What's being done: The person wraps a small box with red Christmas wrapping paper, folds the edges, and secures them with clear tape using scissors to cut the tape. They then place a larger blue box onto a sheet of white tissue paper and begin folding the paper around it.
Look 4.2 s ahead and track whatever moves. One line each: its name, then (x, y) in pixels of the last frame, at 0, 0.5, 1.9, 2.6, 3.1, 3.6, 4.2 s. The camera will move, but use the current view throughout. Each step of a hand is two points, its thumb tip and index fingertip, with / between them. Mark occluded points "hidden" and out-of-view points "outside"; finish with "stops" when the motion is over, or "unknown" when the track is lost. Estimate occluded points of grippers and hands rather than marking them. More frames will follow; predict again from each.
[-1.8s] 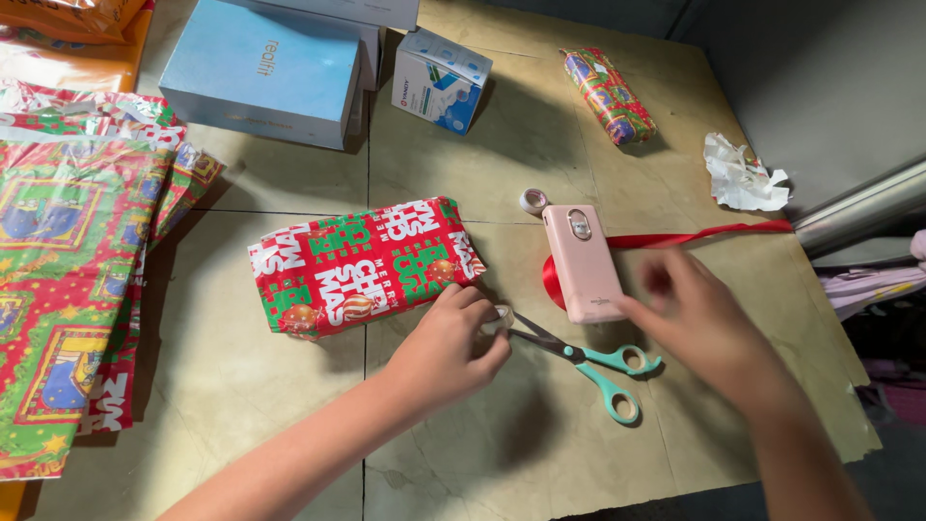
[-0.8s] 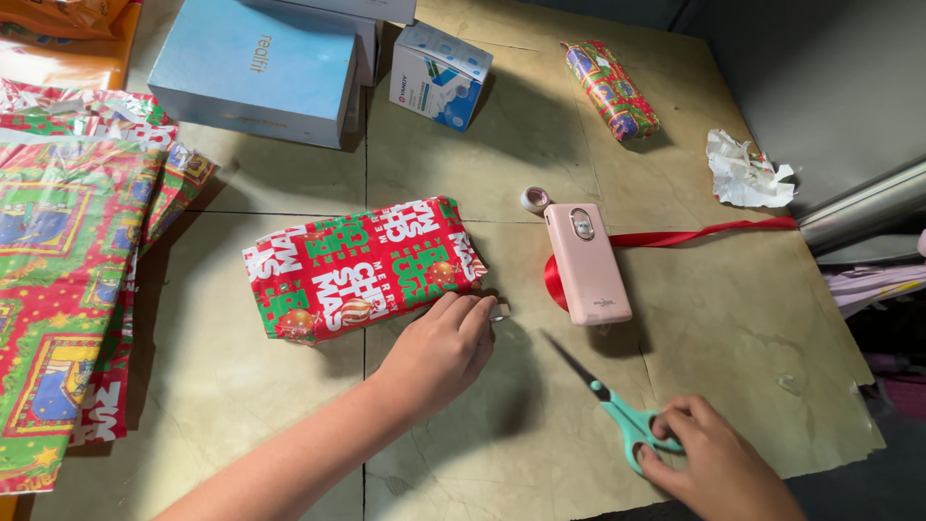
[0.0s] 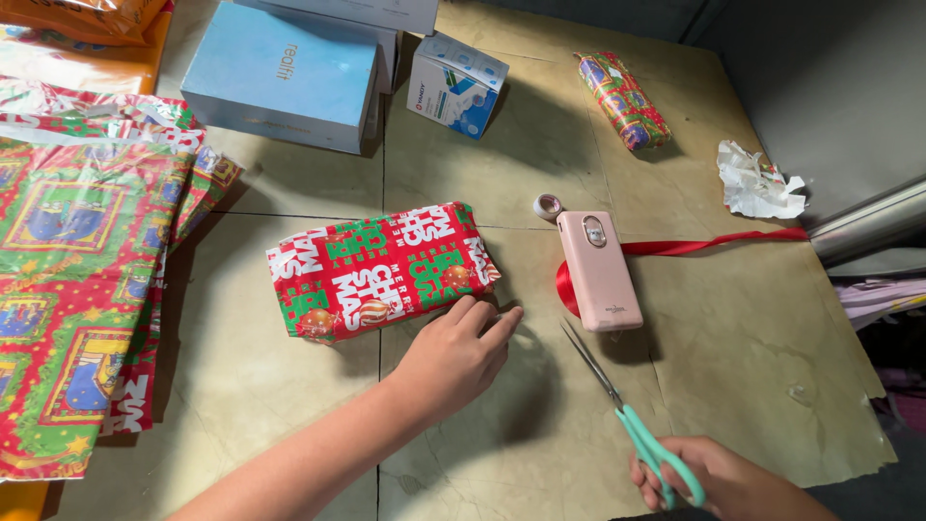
teal-handled scissors: (627, 414) (600, 372) (595, 361) (589, 352) (598, 374) (578, 399) (578, 399)
left hand: (498, 351)/(514, 310) (507, 359)/(522, 323) (510, 365)/(523, 326) (511, 371)/(524, 334) (507, 356)/(524, 322) (507, 355)/(546, 317) (517, 352)/(549, 305)
right hand: (660, 479)/(649, 487) (632, 414)/(611, 438) (632, 387)/(627, 423) (628, 372)/(622, 402) (614, 429)/(616, 438) (582, 373)/(558, 365) (584, 304)/(571, 302)

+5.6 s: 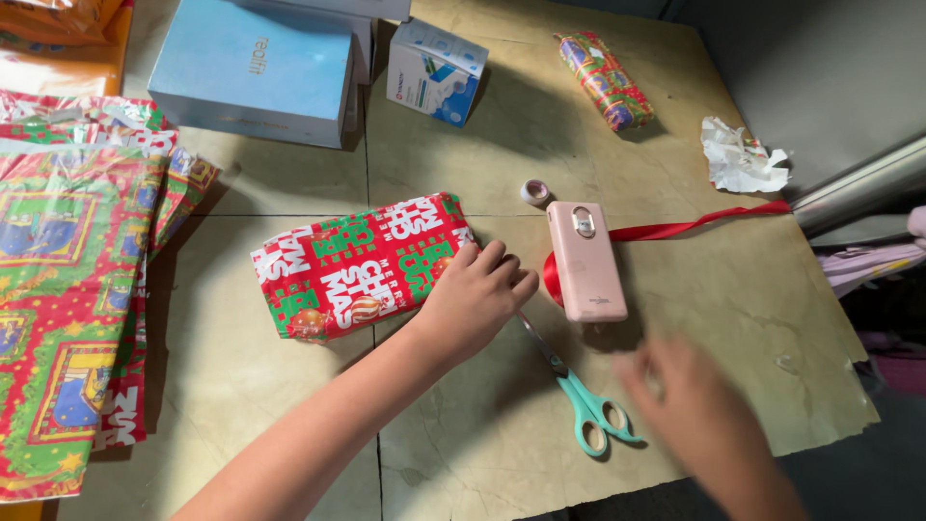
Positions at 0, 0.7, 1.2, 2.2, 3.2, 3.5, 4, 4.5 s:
teal-handled scissors: (569, 381) (591, 390) (602, 378) (574, 322) (541, 365) stops
roll of clear tape: hidden (509, 269) hidden hidden (495, 256) stops
left hand: (502, 299)/(520, 276) (504, 305)/(517, 287) (500, 302)/(513, 282) (506, 312)/(513, 299) (484, 287)/(501, 266) (495, 287)/(496, 228) (465, 301)/(476, 200) (439, 306)/(471, 197)
right hand: (624, 377)/(654, 374) (613, 444)/(634, 430) (624, 433)/(605, 447) (595, 344)/(584, 381) (570, 400)/(593, 384) (551, 305)/(567, 278) (553, 271)/(567, 278) (616, 235)/(615, 237)

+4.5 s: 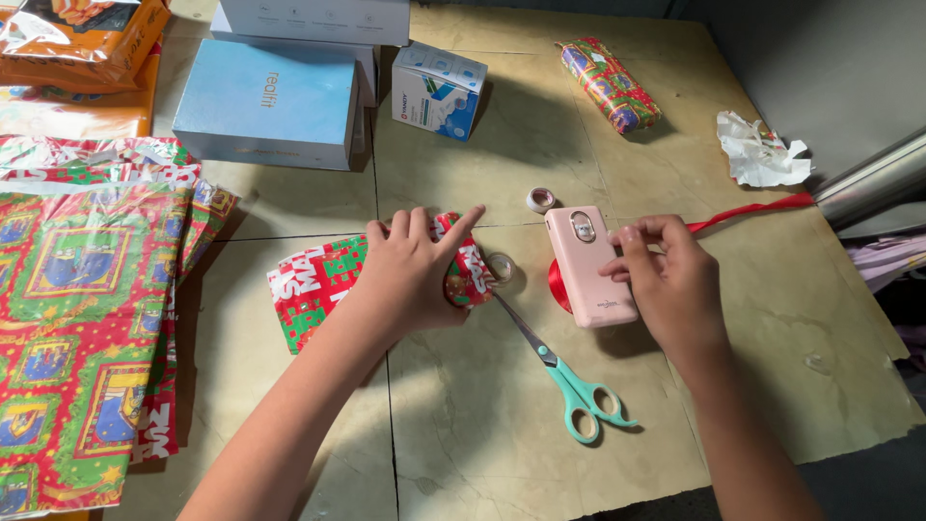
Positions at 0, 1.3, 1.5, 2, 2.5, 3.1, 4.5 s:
box wrapped in red Christmas paper: (376, 281) (466, 367) (446, 365) (435, 373) (461, 384) (475, 390) (450, 420)
left hand: (454, 313)/(479, 206) (462, 465)/(490, 323) (471, 451)/(462, 331) (443, 376)/(461, 295) (478, 387)/(502, 309) (566, 424)/(579, 305) (375, 383)/(370, 379)
right hand: (623, 234)/(623, 237) (589, 423)/(555, 357) (562, 428)/(537, 357) (538, 426)/(527, 353) (568, 421)/(560, 354) (650, 433)/(618, 386) (511, 371)/(511, 344)

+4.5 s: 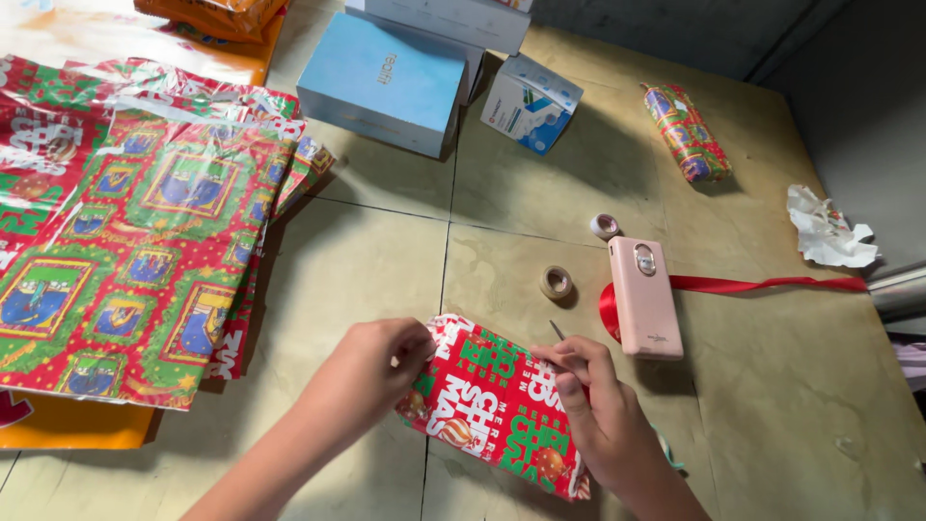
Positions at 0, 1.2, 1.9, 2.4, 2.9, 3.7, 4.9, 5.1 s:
box wrapped in red Christmas paper: (495, 407) (458, 366) (522, 306) (528, 331) (549, 329) (557, 320) (519, 350) (526, 356)
left hand: (431, 354)/(424, 350) (436, 349)/(368, 283) (498, 352)/(495, 267) (507, 371)/(499, 284) (547, 332)/(541, 300) (559, 332)/(563, 282) (593, 310)/(581, 291) (601, 311)/(586, 305)
right hand: (564, 374)/(563, 350) (575, 353)/(545, 346) (662, 396)/(623, 348) (683, 432)/(651, 374) (689, 409)/(664, 347) (675, 407)/(654, 347) (669, 423)/(656, 359) (675, 415)/(656, 355)

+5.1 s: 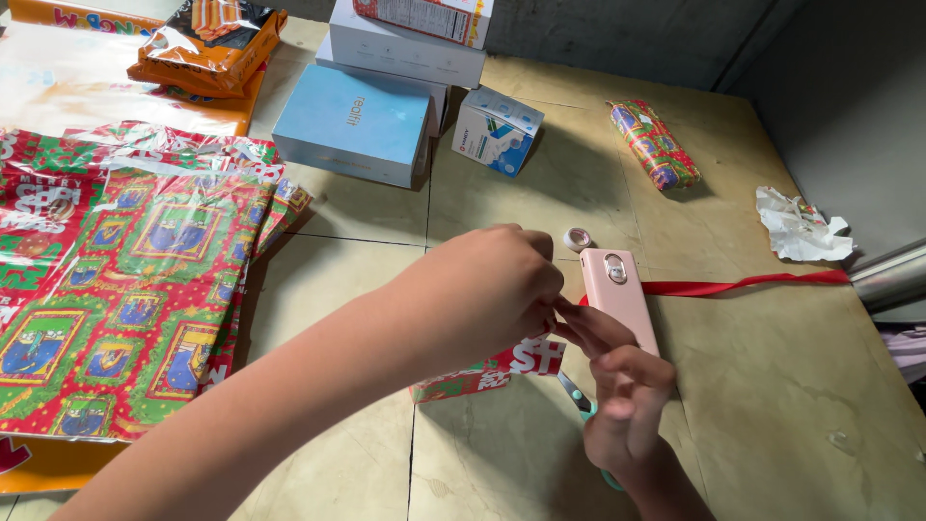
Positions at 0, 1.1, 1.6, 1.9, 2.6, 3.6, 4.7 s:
box wrapped in red Christmas paper: (485, 365) (472, 336) stops
left hand: (547, 316)/(536, 313) (542, 269)/(538, 266) (515, 288)/(533, 256) (518, 278)/(493, 264) (443, 304)/(434, 289) (442, 313)/(474, 307) (448, 314)/(473, 309)
right hand: (622, 408)/(608, 354) (534, 410)/(554, 363) (528, 400)/(553, 353) (526, 399)/(552, 354) (525, 392)/(547, 352) (541, 287)/(551, 276) (499, 285)/(510, 277)

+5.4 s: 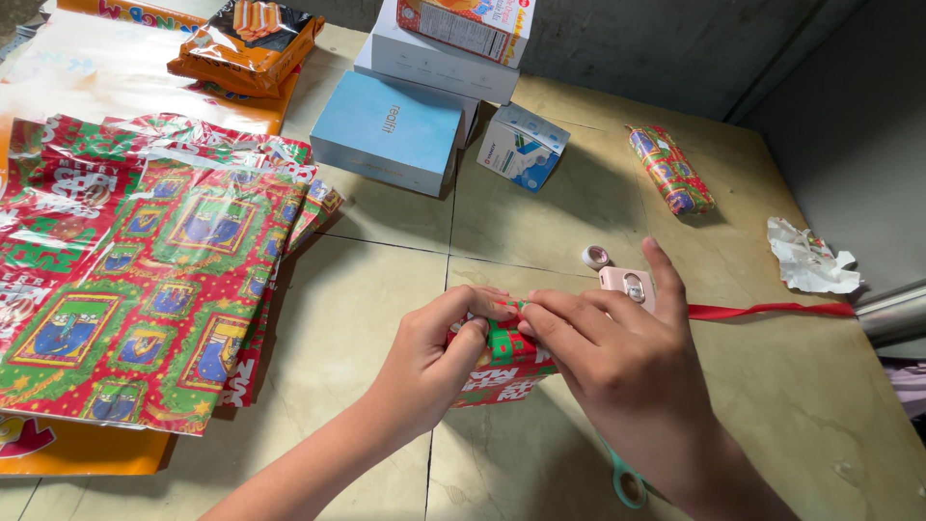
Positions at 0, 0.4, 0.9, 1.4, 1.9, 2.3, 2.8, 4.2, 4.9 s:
box wrapped in red Christmas paper: (499, 362) (500, 357) (501, 356) (507, 353) (510, 354) (440, 331) (455, 312) stops
left hand: (475, 326)/(502, 322) (475, 324)/(504, 313) (478, 319)/(506, 286) (474, 299)/(502, 282) (495, 365)/(474, 288) (417, 273)/(386, 253) (454, 334)/(443, 276) (600, 364)/(600, 365) (621, 365)/(604, 355)
right hand: (545, 340)/(533, 313) (577, 363)/(538, 314) (579, 373)/(531, 318) (564, 369)/(586, 301) (579, 387)/(606, 322) (549, 407)/(556, 355) (529, 417)/(536, 369) (713, 397)/(700, 377) (668, 371)/(668, 348)

